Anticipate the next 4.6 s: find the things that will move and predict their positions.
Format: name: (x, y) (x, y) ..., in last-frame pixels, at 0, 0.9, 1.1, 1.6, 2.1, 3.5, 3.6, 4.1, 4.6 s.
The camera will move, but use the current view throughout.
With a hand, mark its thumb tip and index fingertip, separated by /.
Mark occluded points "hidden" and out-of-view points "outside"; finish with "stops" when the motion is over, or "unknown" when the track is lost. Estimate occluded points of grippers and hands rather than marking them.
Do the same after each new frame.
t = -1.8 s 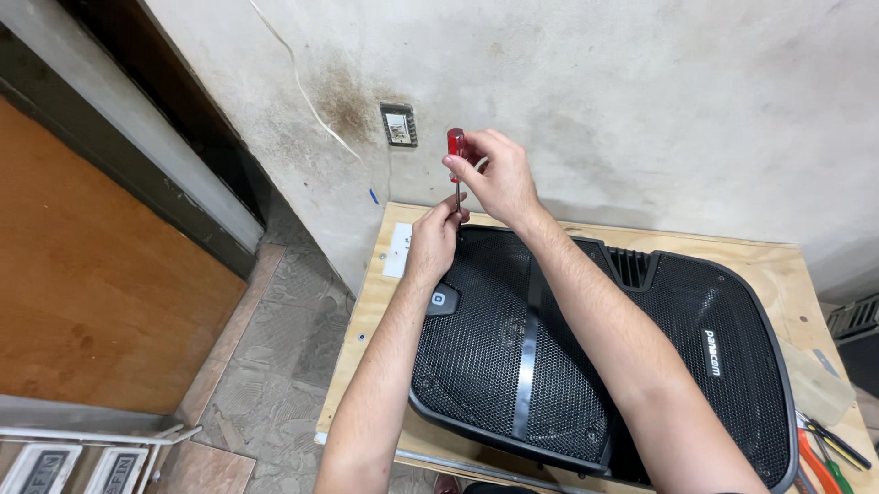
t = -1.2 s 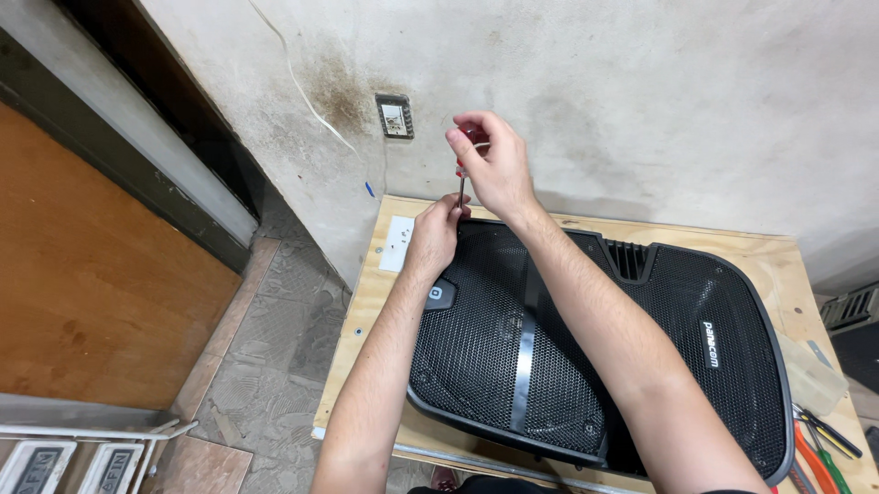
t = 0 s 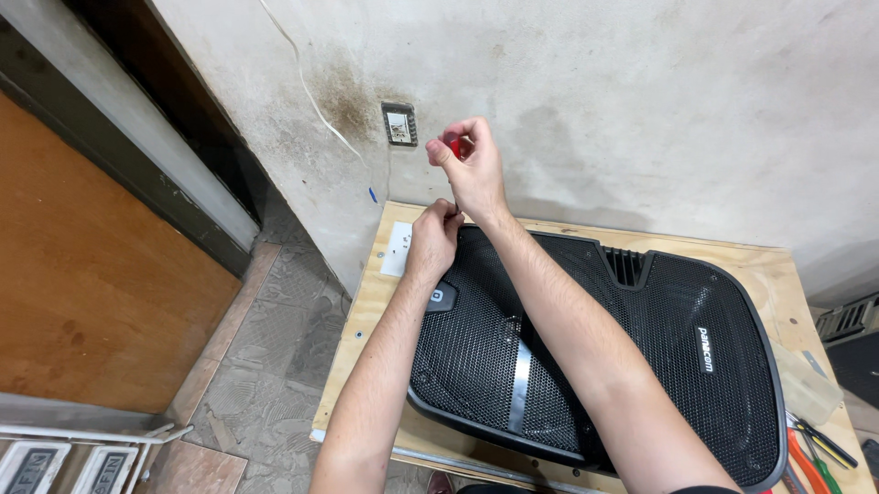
left hand: (459, 216)/(456, 215) (449, 169)/(455, 154) (467, 171)/(463, 166) (456, 175)/(449, 169) (464, 172)/(454, 162) (467, 172)/(449, 156) (453, 165)/(456, 154) (457, 166)/(454, 153) (454, 169)/(461, 164)
right hand: (430, 139)/(446, 133) (447, 125)/(443, 119) (440, 135)/(450, 125) (432, 147)/(435, 127) (446, 143)/(437, 127) (444, 142)/(448, 118) (444, 146)/(446, 115) (444, 142)/(451, 109) (438, 150)/(454, 112)

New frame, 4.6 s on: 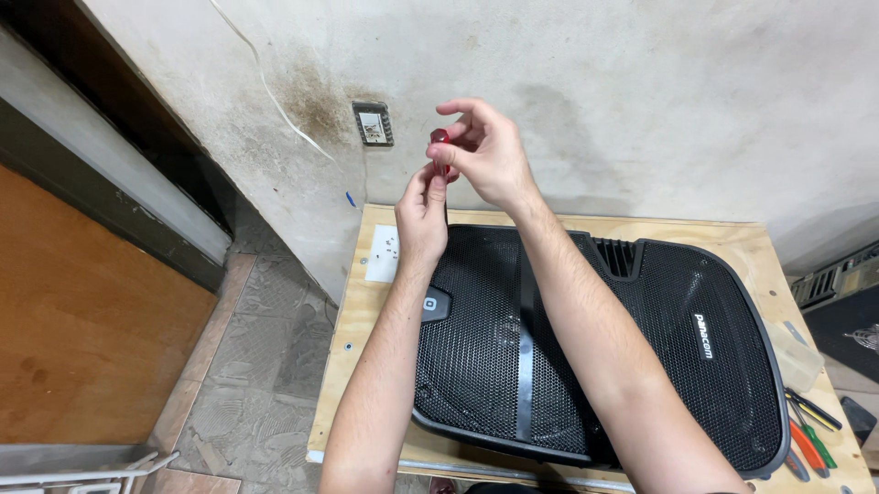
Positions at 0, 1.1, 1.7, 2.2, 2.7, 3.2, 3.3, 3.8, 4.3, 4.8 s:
red-handled screwdriver: (442, 159) (443, 154) (449, 158) (451, 158) (459, 166) (483, 162) (495, 169) (610, 248) (815, 363) (803, 380)
left hand: (440, 172)/(446, 166) (437, 171)/(449, 169) (457, 181)/(443, 168) (459, 184)/(439, 171) (447, 231)/(446, 231) (438, 238)/(439, 232) (446, 234)/(439, 226) (556, 241)/(565, 238) (738, 361)/(727, 327) (716, 426)/(705, 358)
right hand: (423, 154)/(436, 112) (446, 149)/(431, 123) (444, 170)/(439, 122) (446, 167)/(439, 141) (454, 156)/(446, 134) (473, 146)/(465, 125) (481, 154)/(473, 130) (591, 246)/(585, 238) (778, 351)/(782, 347) (785, 372)/(784, 375)

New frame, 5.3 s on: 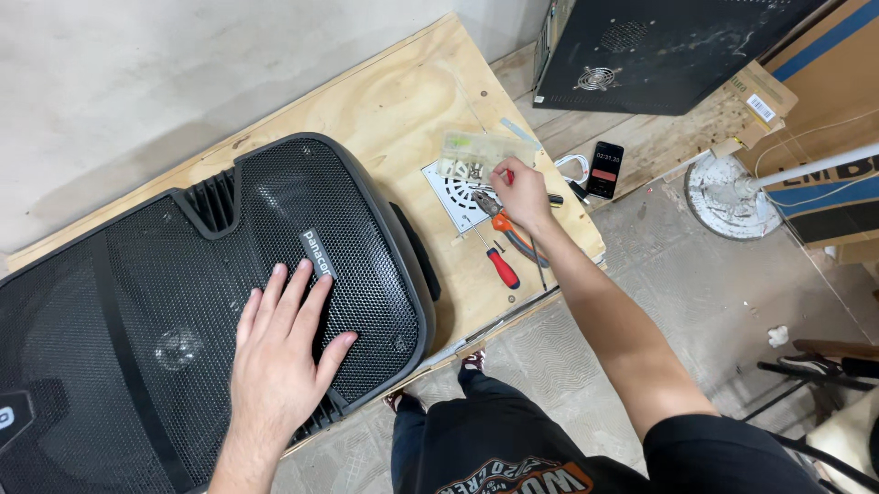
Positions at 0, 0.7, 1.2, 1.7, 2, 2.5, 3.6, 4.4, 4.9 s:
red-handled screwdriver: (510, 180) (316, 333) (387, 374) (504, 267) (490, 268) (488, 265) hidden hidden hidden
red and blue screwdriver: (501, 266) (501, 266) (501, 266) (501, 266) (501, 266) (501, 266) (195, 450) (104, 493) outside
left hand: (353, 335)/(324, 278) (312, 448)/(289, 393) (276, 404)/(260, 387) (339, 382)/(301, 324) (342, 380)/(303, 322) (341, 376)/(306, 323) (145, 492)/(56, 493) outside outside
right hand: (494, 175)/(494, 180) (313, 274)/(306, 243) (398, 392)/(406, 358) (512, 287)/(521, 278) (489, 281)/(507, 279) (486, 275)/(509, 260) (214, 448)/(208, 417) (126, 490)/(124, 463) outside/(104, 478)

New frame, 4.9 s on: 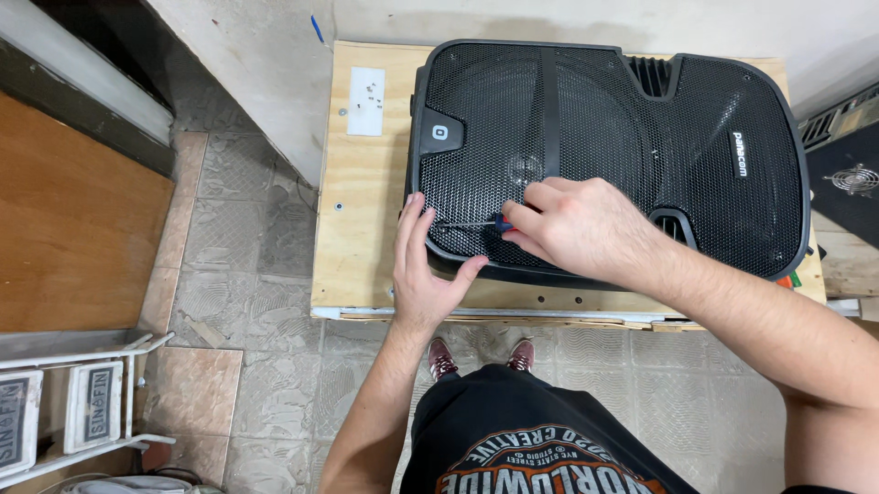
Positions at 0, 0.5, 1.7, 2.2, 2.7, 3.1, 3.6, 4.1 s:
red and blue screwdriver: (499, 224) (508, 232) (527, 223) (727, 157) (755, 180) (737, 181) (733, 180) (763, 190)
black Panacom speaker with mesh grille: (604, 162) (604, 162) (611, 166) (594, 168) (588, 166) (586, 162) stops
left hand: (487, 256)/(431, 210) (484, 256)/(429, 211) (442, 186)/(408, 149) (465, 191)/(406, 152) (471, 201)/(416, 165) (468, 203)/(420, 167) (470, 209)/(430, 172) (451, 223)/(444, 192)
right hand: (510, 230)/(516, 214) (511, 242)/(512, 223) (531, 230)/(531, 202) (711, 171)/(729, 148) (739, 183)/(751, 177) (724, 186)/(742, 179) (723, 189)/(742, 184) (751, 193)/(761, 184)

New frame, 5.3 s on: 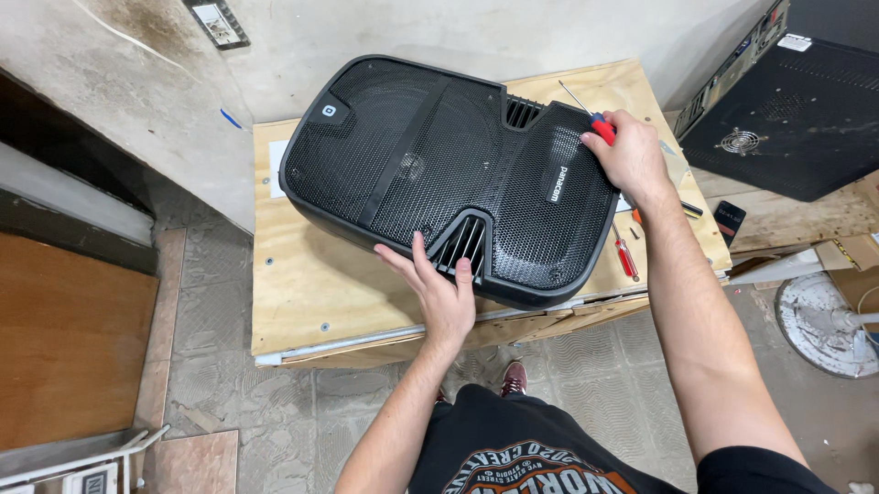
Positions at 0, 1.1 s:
red and blue screwdriver: (599, 125) (597, 164)
left hand: (466, 259)/(418, 231) (397, 250)/(359, 221)
right hand: (584, 136)/(603, 120) (577, 173)/(580, 166)

